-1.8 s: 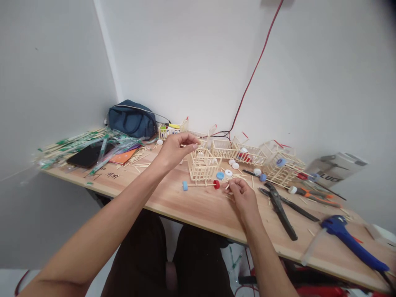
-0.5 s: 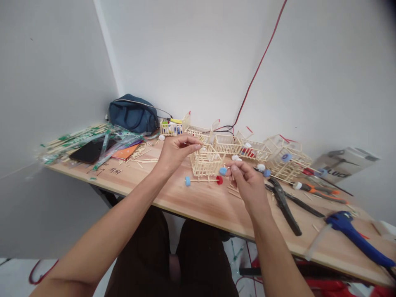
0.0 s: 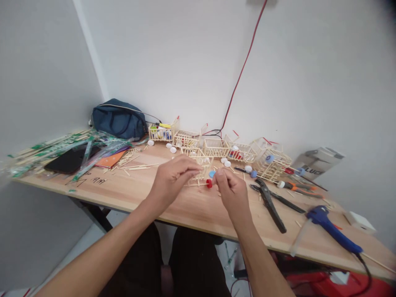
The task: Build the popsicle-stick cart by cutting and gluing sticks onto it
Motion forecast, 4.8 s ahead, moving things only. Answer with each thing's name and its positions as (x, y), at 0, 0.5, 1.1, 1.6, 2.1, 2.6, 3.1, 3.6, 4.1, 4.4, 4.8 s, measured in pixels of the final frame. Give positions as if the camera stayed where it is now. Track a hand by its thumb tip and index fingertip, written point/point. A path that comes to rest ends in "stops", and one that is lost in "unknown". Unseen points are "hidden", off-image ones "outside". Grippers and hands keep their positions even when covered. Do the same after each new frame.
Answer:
short wooden stick: (202, 168) (200, 185) (199, 190) (186, 164) (187, 157) (187, 154) (187, 155) stops
short wooden stick: (215, 169) (203, 182) (204, 188) (197, 160) (191, 156) (191, 153) (192, 155) (194, 158) (191, 157) stops
left hand: (198, 170)/(202, 173) (206, 185)/(198, 191) (201, 190)/(204, 195) (184, 169)/(185, 164) (185, 161)/(188, 156) (185, 157)/(189, 153) (185, 158)/(186, 152) (185, 161)/(187, 157) (186, 162)/(188, 156) stops
right hand: (218, 170)/(215, 185) (201, 182)/(203, 189) (204, 188)/(203, 193) (208, 164)/(207, 168) (197, 157)/(197, 160) (195, 154)/(193, 159) (199, 156)/(198, 159) (202, 158)/(202, 162) (198, 159)/(197, 161) stops

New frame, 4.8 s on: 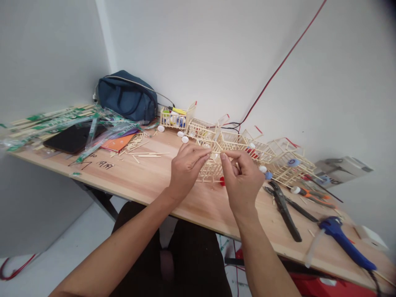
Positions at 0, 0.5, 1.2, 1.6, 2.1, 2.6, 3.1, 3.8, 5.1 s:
short wooden stick: (211, 152) (211, 153) (211, 152) (211, 153) (208, 155) (201, 157) (194, 164) (219, 182) (243, 206)
short wooden stick: (217, 153) (216, 153) (217, 153) (218, 154) (220, 156) (223, 158) (234, 168) (225, 180) (244, 206)
left hand: (210, 156)/(215, 151) (211, 155)/(215, 153) (211, 153)/(213, 155) (210, 155)/(214, 147) (205, 156)/(211, 152) (198, 157)/(200, 159) (192, 168)/(192, 166) (218, 184)/(221, 176) (255, 214)/(242, 212)
right hand: (224, 155)/(221, 158) (223, 155)/(220, 158) (224, 156)/(221, 156) (227, 155)/(225, 156) (229, 158)/(227, 159) (234, 160)/(231, 161) (243, 171)/(240, 173) (232, 181)/(228, 184) (255, 197)/(237, 185)

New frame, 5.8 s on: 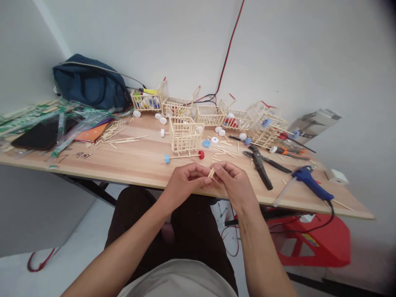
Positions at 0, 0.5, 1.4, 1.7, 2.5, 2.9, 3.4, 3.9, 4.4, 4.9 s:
short wooden stick: (210, 173) (210, 173) (209, 174) (211, 172) (206, 169) (217, 170) (214, 164) stops
short wooden stick: (212, 174) (212, 175) (210, 175) (213, 172) (214, 174) (220, 171) (227, 167) stops
left hand: (215, 182)/(211, 177) (210, 179)/(213, 182) (214, 179)/(211, 186) (214, 177)/(209, 188) (206, 164)/(210, 168) (217, 173)/(219, 175) (211, 167)/(212, 169) stops
right hand: (213, 165)/(213, 172) (212, 164)/(212, 171) (211, 168)/(211, 173) (215, 169)/(212, 170) (219, 172)/(219, 177) (221, 171)/(220, 175) (236, 167)/(232, 169) (261, 164)/(265, 163) (296, 169)/(297, 164) (262, 172)/(266, 154)

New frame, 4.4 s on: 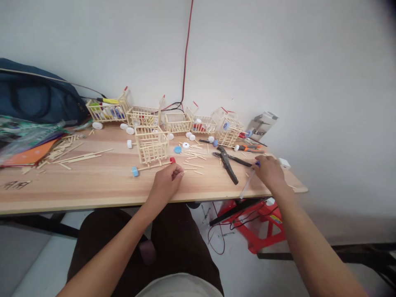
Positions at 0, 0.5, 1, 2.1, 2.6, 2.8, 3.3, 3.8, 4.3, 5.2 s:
black cutting pliers: (227, 163) (228, 162) (235, 150) (200, 190) (200, 189) (200, 190) (200, 190) (200, 191) (202, 193) (211, 201)
short wooden stick: (184, 170) (182, 171) (182, 170) (189, 176) (189, 177) (190, 178) (186, 180) (189, 179) (192, 180) (202, 188)
left hand: (181, 174)/(182, 177) (181, 174)/(181, 176) (180, 172)/(181, 175) (190, 178)/(189, 184) (189, 178)/(188, 186) (188, 177)/(187, 187) (186, 177)/(188, 184) (185, 182)/(190, 187) (186, 185)/(192, 190) (198, 191)/(203, 196)
right hand: (254, 163)/(255, 159) (229, 170)/(231, 154) (236, 161)/(235, 154) (202, 203)/(194, 194) (200, 204)/(198, 202) (200, 203)/(201, 206) (200, 202)/(199, 204) (199, 204)/(200, 207) (201, 204)/(206, 214) (210, 212)/(215, 228)

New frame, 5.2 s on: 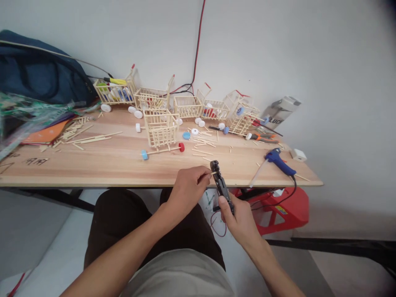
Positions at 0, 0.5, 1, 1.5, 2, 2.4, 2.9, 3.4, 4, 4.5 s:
black cutting pliers: (221, 186) (222, 187) (224, 187) (230, 184) (233, 185) (237, 183) (249, 165) (247, 165) (243, 165) (236, 176)
short wooden stick: (212, 173) (214, 174) (216, 174) (219, 171) (221, 173) (222, 175) (224, 177) (221, 178) (218, 182) (216, 177)
short wooden stick: (206, 159) (206, 159) (206, 159) (206, 159) (206, 159) (210, 159) (225, 179) (222, 181) (219, 184) (218, 178)
left hand: (207, 176)/(213, 181) (208, 177)/(214, 181) (212, 176)/(217, 182) (215, 174)/(219, 179) (205, 155)/(206, 160) (203, 157)/(207, 160) (230, 180)/(224, 182) (223, 189)/(221, 187) (222, 191)/(219, 194) (216, 183)/(213, 193)
right hand: (219, 197)/(223, 212) (218, 196)/(222, 211) (222, 196)/(227, 213) (228, 193)/(230, 211) (232, 192)/(225, 206) (234, 188)/(225, 201) (227, 172)/(227, 180) (225, 171)/(225, 181) (222, 175)/(222, 185) (230, 183)/(228, 198)

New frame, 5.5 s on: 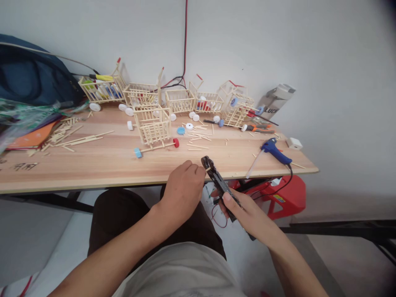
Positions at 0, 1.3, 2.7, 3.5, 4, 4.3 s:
black cutting pliers: hidden (221, 182) (227, 141) (225, 143) stops
short wooden stick: (208, 170) (212, 169) (201, 160) (196, 157) (196, 157) (206, 165)
short wooden stick: (209, 171) (212, 170) (203, 161) (198, 158) (197, 157) (208, 165)
left hand: (198, 174)/(200, 182) (200, 176)/(204, 180) (207, 165)/(202, 174) (201, 160)/(198, 170) (199, 160)/(198, 169) (204, 169)/(203, 180)

